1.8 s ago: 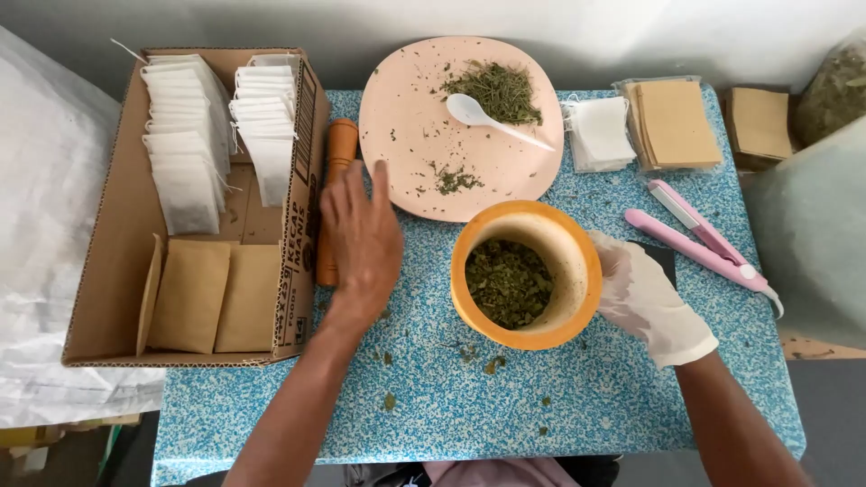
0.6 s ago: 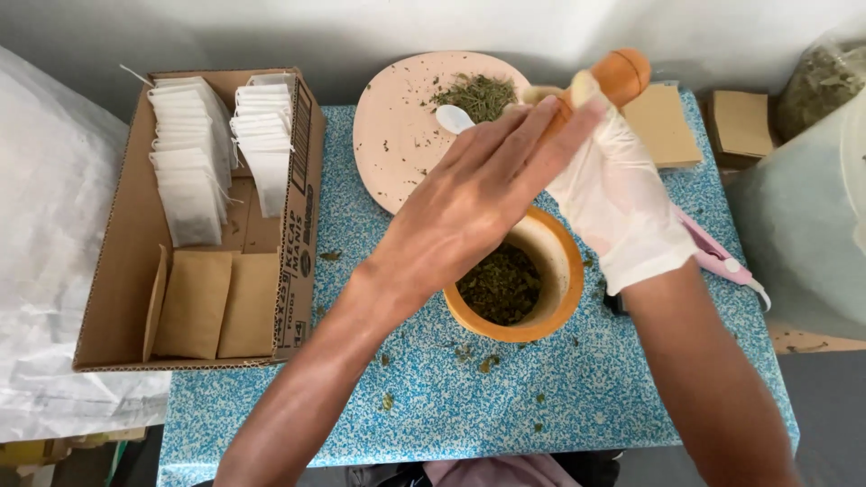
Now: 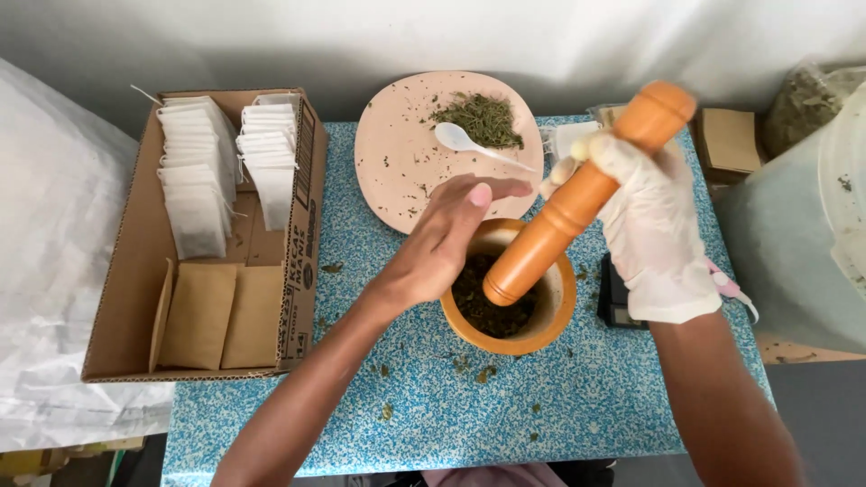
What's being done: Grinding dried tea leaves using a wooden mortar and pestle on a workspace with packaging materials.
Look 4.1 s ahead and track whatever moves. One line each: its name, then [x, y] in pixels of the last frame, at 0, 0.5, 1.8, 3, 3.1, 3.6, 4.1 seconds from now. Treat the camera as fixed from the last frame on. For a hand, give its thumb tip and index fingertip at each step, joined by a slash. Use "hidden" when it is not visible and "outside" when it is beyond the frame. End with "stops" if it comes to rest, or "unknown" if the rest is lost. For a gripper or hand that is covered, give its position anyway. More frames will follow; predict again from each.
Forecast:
wooden pestle: [585, 196] [555, 238] [591, 250] [550, 232] [529, 236] [551, 216] [533, 221]
wooden mortar with tea leaves: [507, 287] [509, 289] [511, 289] [484, 270] [481, 269] [488, 262] [487, 260]
left hand: [478, 193]/[529, 190] [485, 191]/[539, 222] [493, 271]/[529, 238] [486, 342]/[469, 245] [487, 345]/[468, 239] [502, 327]/[459, 221] [502, 327]/[446, 209]
right hand: [590, 142]/[579, 152] [594, 201]/[555, 175] [676, 186]/[606, 226] [600, 160]/[545, 191] [557, 177]/[529, 186] [585, 152]/[542, 167] [568, 153]/[530, 157]

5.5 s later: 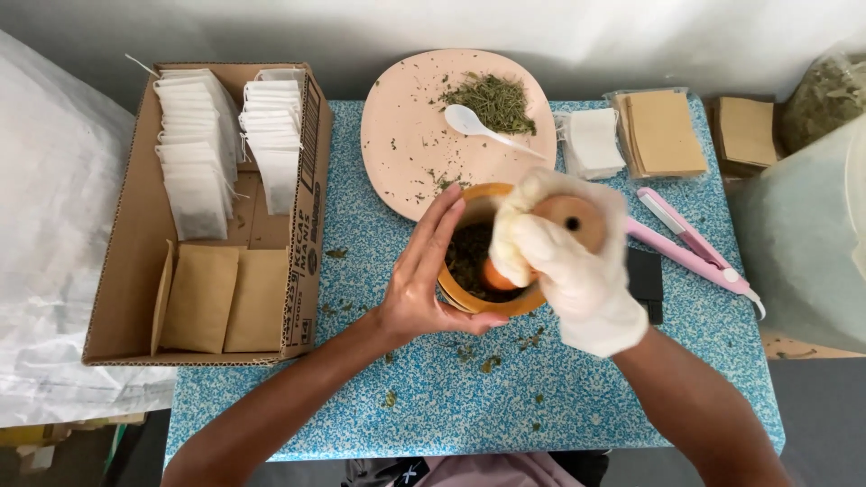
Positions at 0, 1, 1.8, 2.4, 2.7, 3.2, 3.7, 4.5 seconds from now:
wooden pestle: [534, 246] [531, 218] [543, 214] [556, 217] [573, 256] [565, 260] stops
right hand: [504, 221]/[509, 240] [555, 146]/[523, 180] [586, 124]/[555, 154] [596, 148]/[561, 172] [626, 235]/[593, 238] [604, 243]/[574, 248] [600, 241]/[572, 249] [618, 235]/[585, 240]

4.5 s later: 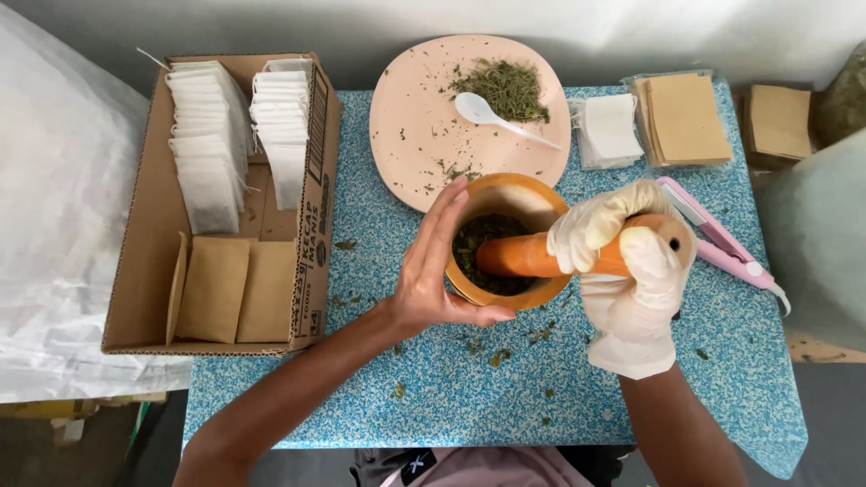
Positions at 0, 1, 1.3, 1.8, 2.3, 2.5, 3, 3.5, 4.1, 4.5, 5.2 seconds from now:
wooden pestle: [575, 252] [578, 252] [579, 252] [542, 223] [537, 218] [543, 210] [595, 202] [552, 204] [568, 219] [533, 207] [582, 209]
left hand: [518, 319]/[463, 194] [517, 319]/[465, 197] [515, 318]/[465, 196] [520, 315]/[468, 199] [520, 315]/[469, 197] [513, 323]/[467, 204] [512, 322]/[464, 204] [520, 319]/[462, 197] [511, 322]/[457, 204] [522, 318]/[482, 193] [499, 331]/[509, 198]
right hand: [630, 232]/[596, 237] [633, 235]/[597, 240] [636, 234]/[600, 239] [557, 163]/[548, 175] [509, 185]/[510, 181] [518, 166]/[522, 183] [619, 149]/[592, 183] [544, 139]/[530, 170] [536, 176]/[543, 199] [518, 154]/[518, 197] [576, 158]/[580, 164]

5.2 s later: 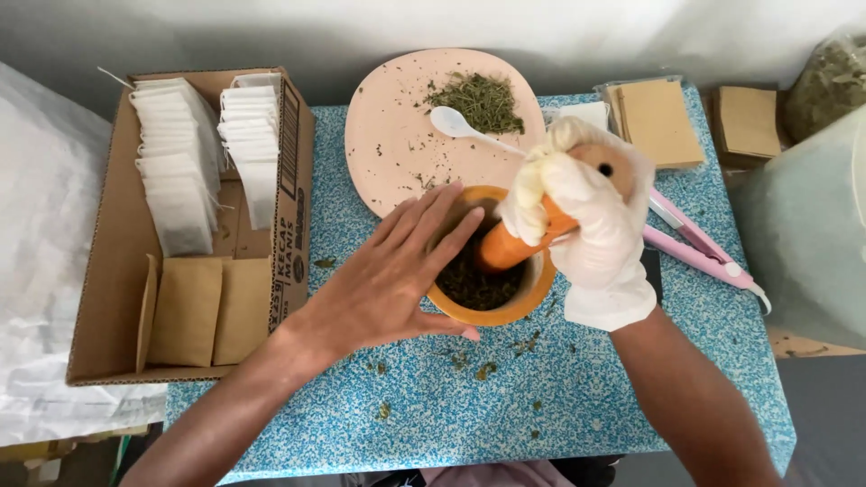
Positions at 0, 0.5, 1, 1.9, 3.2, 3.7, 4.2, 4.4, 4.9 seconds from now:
wooden pestle: [548, 218] [545, 213] [530, 219] [544, 220] [515, 246] [535, 230] [525, 245] [526, 219] [547, 227]
cardboard box of tea bags and pouches: [193, 226] [193, 226] [187, 229] [209, 206] stops
left hand: [478, 345]/[480, 209] [466, 339]/[469, 211] [292, 247]/[318, 166] [362, 219]/[382, 160] [509, 344]/[469, 193] [512, 349]/[460, 191] [504, 350]/[460, 187] stops
right hand: [538, 166]/[543, 172] [542, 154]/[546, 164] [529, 172]/[546, 216] [535, 163]/[523, 198] [477, 217]/[492, 246] [511, 186]/[506, 183] [503, 204]/[496, 189] [519, 157]/[508, 187] [550, 172]/[539, 210]

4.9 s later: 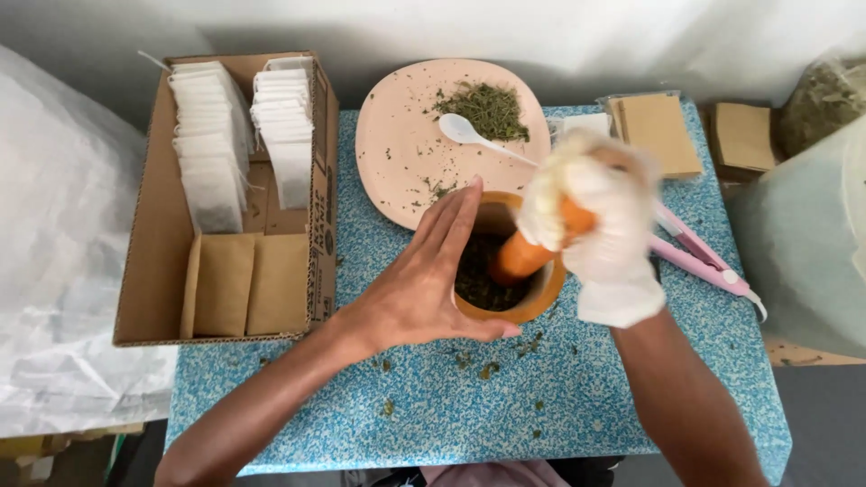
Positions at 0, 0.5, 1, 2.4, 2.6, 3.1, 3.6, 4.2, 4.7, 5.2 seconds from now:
wooden pestle: [559, 221] [529, 205] [537, 220] [613, 194] [564, 210] [590, 199] [607, 183] [554, 211] [570, 206] [602, 209]
right hand: [562, 169]/[551, 204] [511, 151]/[513, 180] [503, 186]/[511, 229] [778, 121]/[686, 112] [656, 125]/[603, 119] [694, 110]/[630, 115] [726, 89]/[661, 129] [585, 122]/[564, 164] [607, 144]/[577, 141] [641, 162]/[608, 194]

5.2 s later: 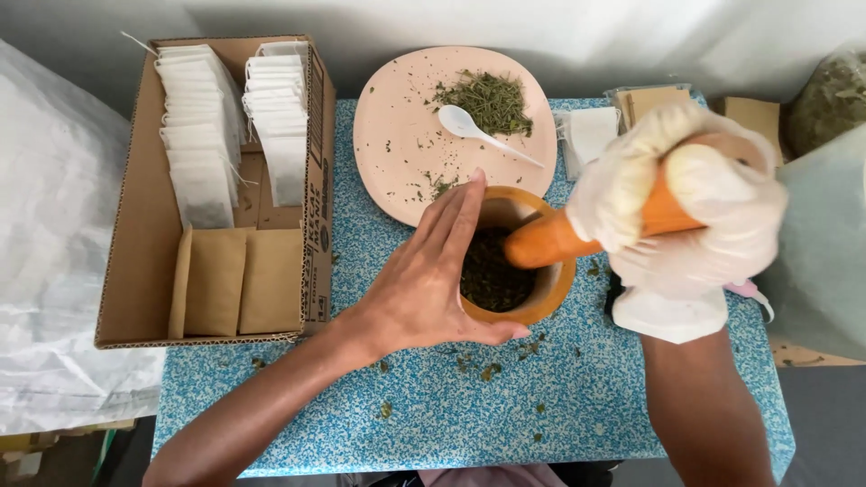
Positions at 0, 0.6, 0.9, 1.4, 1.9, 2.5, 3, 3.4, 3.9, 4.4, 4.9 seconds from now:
wooden pestle: [622, 214] [562, 247] [562, 225] [587, 229] [581, 222] [593, 221] [583, 227] [579, 221] [598, 224] [557, 214] [578, 215]
right hand: [668, 164]/[629, 198] [523, 228]/[540, 236] [534, 194]/[539, 222] [578, 206]/[578, 217] [591, 193]/[576, 187] [610, 201]/[582, 214] [568, 203]/[558, 219] [571, 197]/[566, 206] [613, 195]/[607, 214] [533, 184]/[547, 207] [592, 184]/[562, 205]

